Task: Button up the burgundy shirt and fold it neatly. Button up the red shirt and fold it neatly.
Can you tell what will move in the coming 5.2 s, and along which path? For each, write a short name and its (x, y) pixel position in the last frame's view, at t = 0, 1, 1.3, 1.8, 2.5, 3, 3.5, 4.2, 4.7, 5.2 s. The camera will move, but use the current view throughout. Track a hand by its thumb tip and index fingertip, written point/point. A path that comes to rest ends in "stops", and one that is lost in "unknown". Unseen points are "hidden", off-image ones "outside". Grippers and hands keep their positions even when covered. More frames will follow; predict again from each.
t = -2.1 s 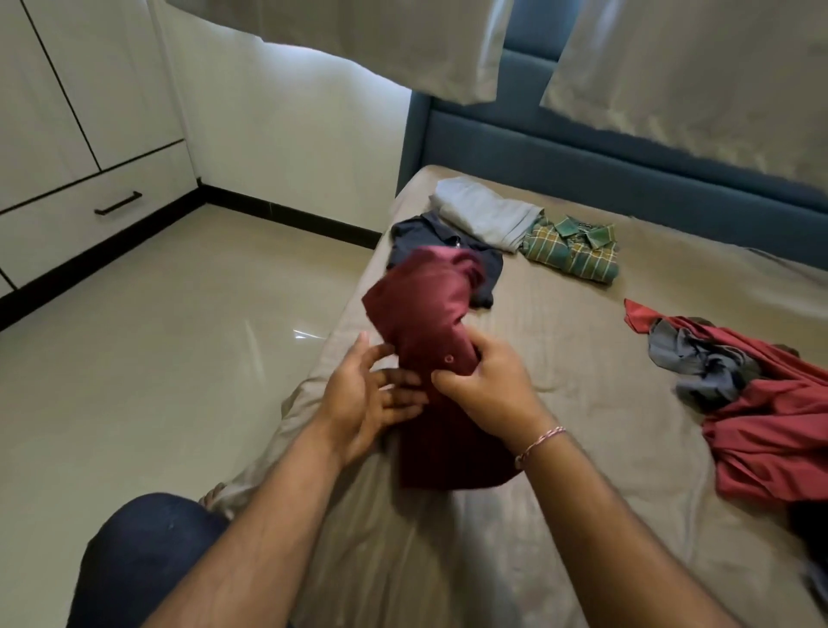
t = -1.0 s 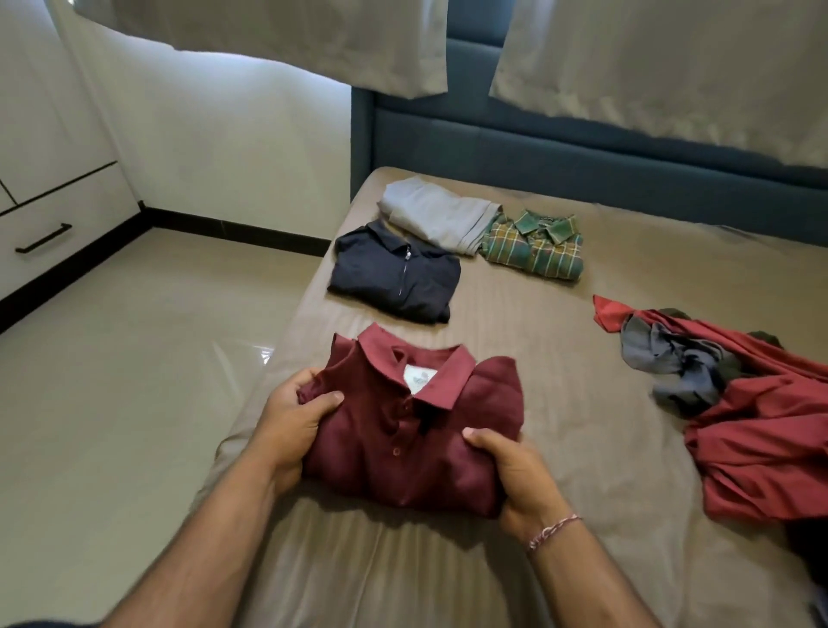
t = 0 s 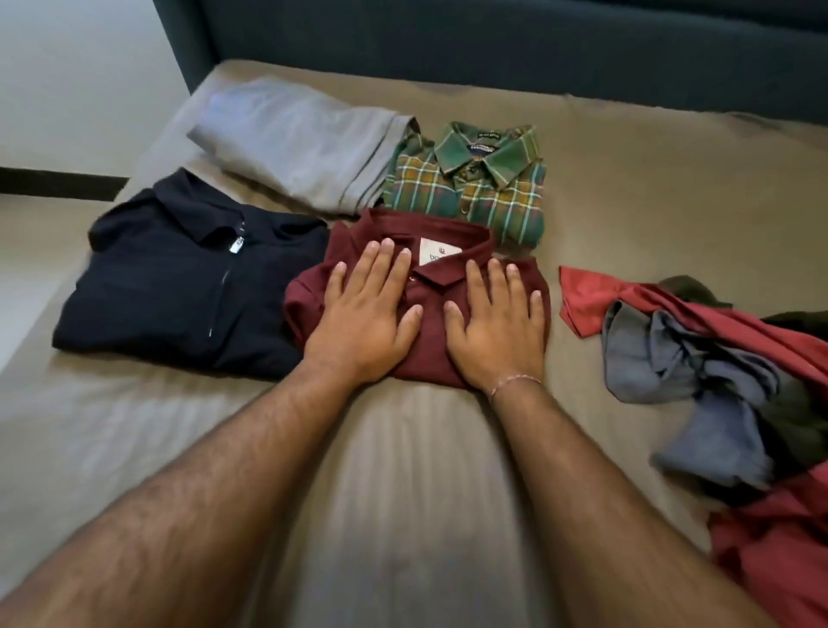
red button-up shirt: (783, 531) outside outside outside outside outside hidden outside outside outside
left hand: (414, 308)/(400, 252) outside outside unknown
right hand: (451, 307)/(475, 266) outside unknown

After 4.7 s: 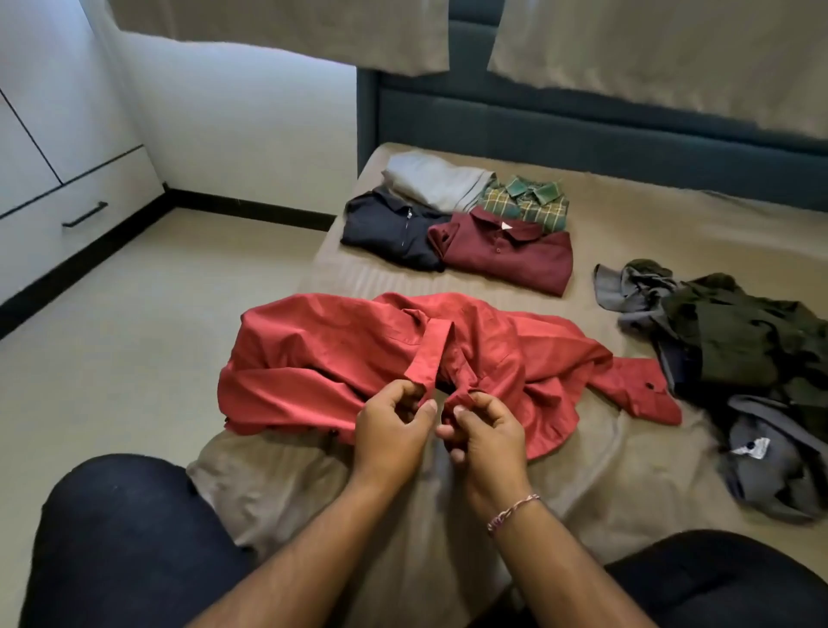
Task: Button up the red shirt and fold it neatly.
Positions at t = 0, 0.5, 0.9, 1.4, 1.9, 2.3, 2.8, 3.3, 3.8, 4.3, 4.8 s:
red button-up shirt: (420, 363) (411, 351) (409, 348) (413, 350) (406, 355) (407, 353) stops
left hand: (430, 405)/(429, 403) (423, 392)/(421, 391) (426, 386)/(419, 390) (436, 389)/(434, 398) (422, 387)/(427, 389) (425, 390)/(429, 395) (424, 391)/(424, 397) (424, 388)/(426, 392) (420, 392)/(424, 396) (425, 390)/(424, 402) (425, 404)/(429, 377)
right hand: (457, 411)/(459, 400) (446, 392)/(448, 395) (432, 395)/(436, 390) (447, 385)/(455, 392) (440, 390)/(444, 393) (435, 395)/(437, 391) (439, 392)/(433, 390) (432, 393)/(431, 386) (427, 397)/(425, 387) (434, 395)/(430, 392) (433, 404)/(430, 376)

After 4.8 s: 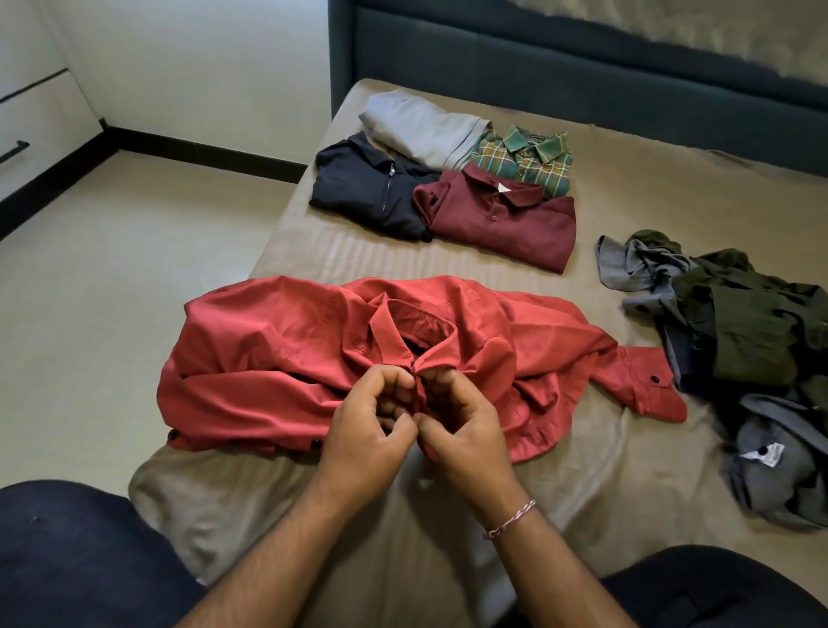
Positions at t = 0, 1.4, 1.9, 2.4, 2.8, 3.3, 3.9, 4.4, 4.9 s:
red button-up shirt: (395, 355) (410, 343) (398, 354) (401, 357) (397, 361) (395, 363) (397, 364) (399, 363) (409, 368)
left hand: (408, 419)/(414, 387) (348, 342)/(368, 329) (409, 407)/(414, 387) (420, 415)/(419, 399) (410, 409)/(409, 401) (411, 413)/(409, 405) (406, 411)/(406, 406) (421, 405)/(422, 401) (488, 396)/(493, 404)
right hand: (418, 416)/(414, 384) (488, 376)/(485, 371) (431, 412)/(434, 408) (428, 414)/(430, 407) (425, 414)/(422, 402) (424, 418)/(425, 417) (429, 415)/(419, 407) (434, 415)/(434, 399) (491, 406)/(488, 398)

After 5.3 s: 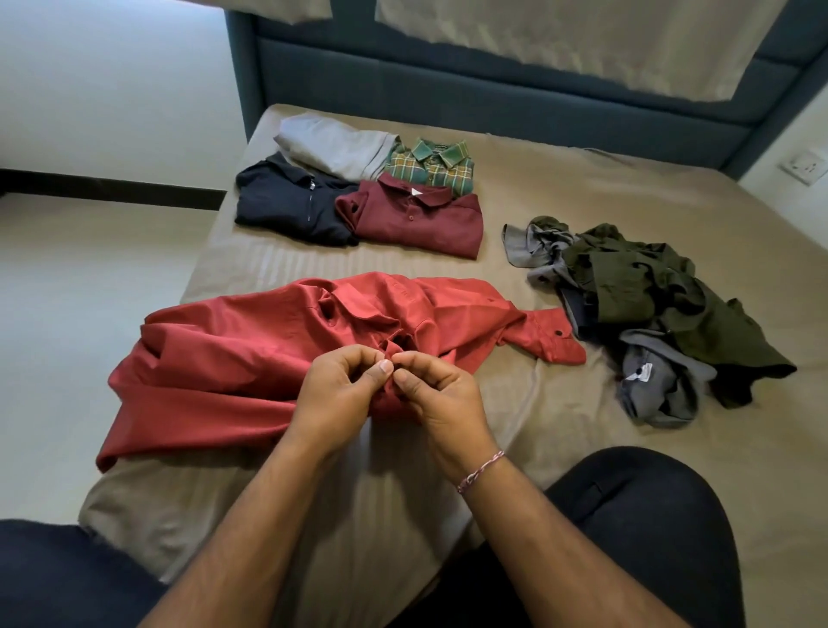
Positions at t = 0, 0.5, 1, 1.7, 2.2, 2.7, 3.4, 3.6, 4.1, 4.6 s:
red button-up shirt: (339, 350) (340, 349) (348, 334) (325, 334) (333, 328) (333, 331) (328, 335) stops
left hand: (386, 366)/(390, 373) (383, 369)/(391, 367) (295, 300)/(312, 290) (323, 391)/(328, 378) (341, 388)/(337, 362) (359, 390)/(362, 372) (358, 393)/(355, 384) (352, 392)/(351, 381) (351, 394)/(347, 388) (346, 397)/(352, 397)
right hand: (394, 376)/(391, 360) (403, 359)/(392, 357) (402, 349)/(402, 348) (385, 365)/(388, 371) (372, 388)/(384, 399) (368, 395)/(371, 383) (373, 392)/(369, 376) (380, 389)/(366, 377) (359, 396)/(354, 372) (356, 407)/(354, 394)

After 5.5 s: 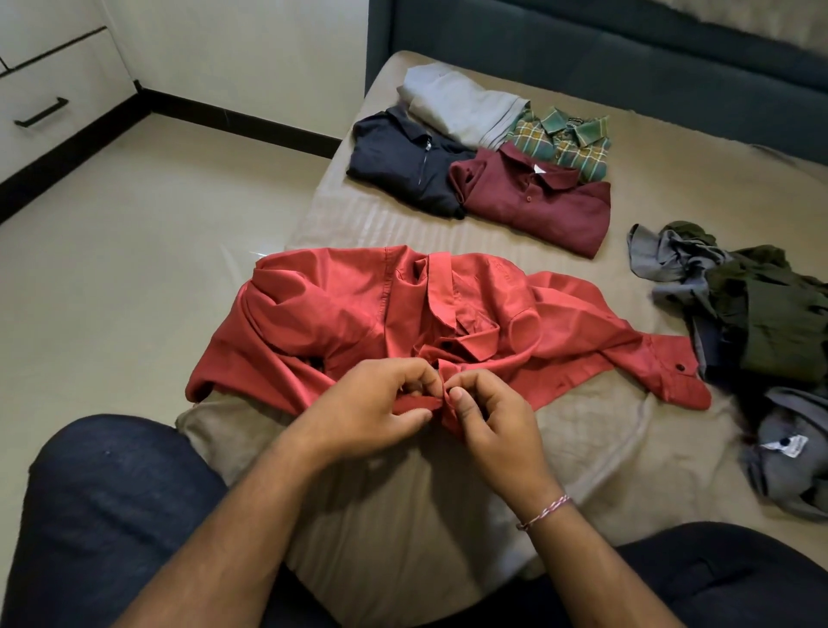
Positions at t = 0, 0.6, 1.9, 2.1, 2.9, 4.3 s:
red button-up shirt: (427, 328) (427, 339) (446, 321) (444, 315) (443, 311) (444, 320)
left hand: (427, 415)/(437, 402) (356, 371)/(349, 357) (435, 383)/(437, 381) (447, 375)/(436, 360) (448, 368)/(439, 345) (452, 374)/(437, 358)
right hand: (457, 393)/(448, 392) (486, 412)/(488, 418) (466, 399)/(469, 395) (465, 389)/(463, 380) (457, 369)/(470, 369) (453, 387)/(458, 377)

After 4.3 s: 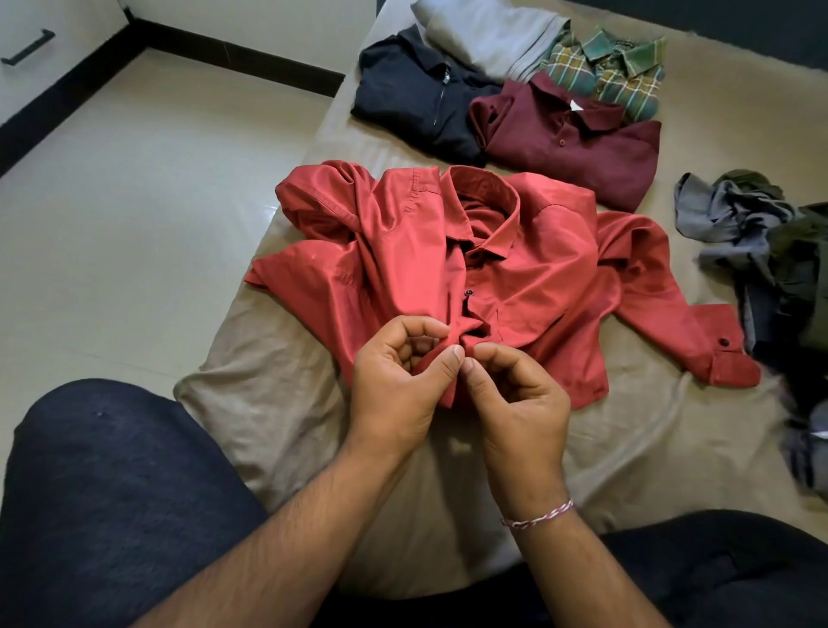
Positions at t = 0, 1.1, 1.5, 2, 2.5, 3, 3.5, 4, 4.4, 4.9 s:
red button-up shirt: (457, 287) (456, 287) (454, 287) (454, 289) (452, 289) (457, 289) (459, 288) (501, 275) (514, 253) (487, 274)
left hand: (463, 350)/(446, 331) (454, 347)/(443, 332) (452, 352)/(442, 333) (448, 349)/(445, 331) (429, 327)/(423, 316) (454, 380)/(439, 346) (425, 341)/(424, 332) (349, 175)/(366, 158) (414, 211)/(434, 194) (410, 285)/(423, 272)
right hand: (465, 364)/(471, 354) (475, 359)/(470, 347) (462, 364)/(462, 344) (460, 359)/(459, 346) (452, 364)/(452, 348) (494, 341)/(492, 341) (487, 341)/(485, 341) (518, 319)/(518, 323) (586, 284)/(585, 296) (586, 329)/(575, 347)

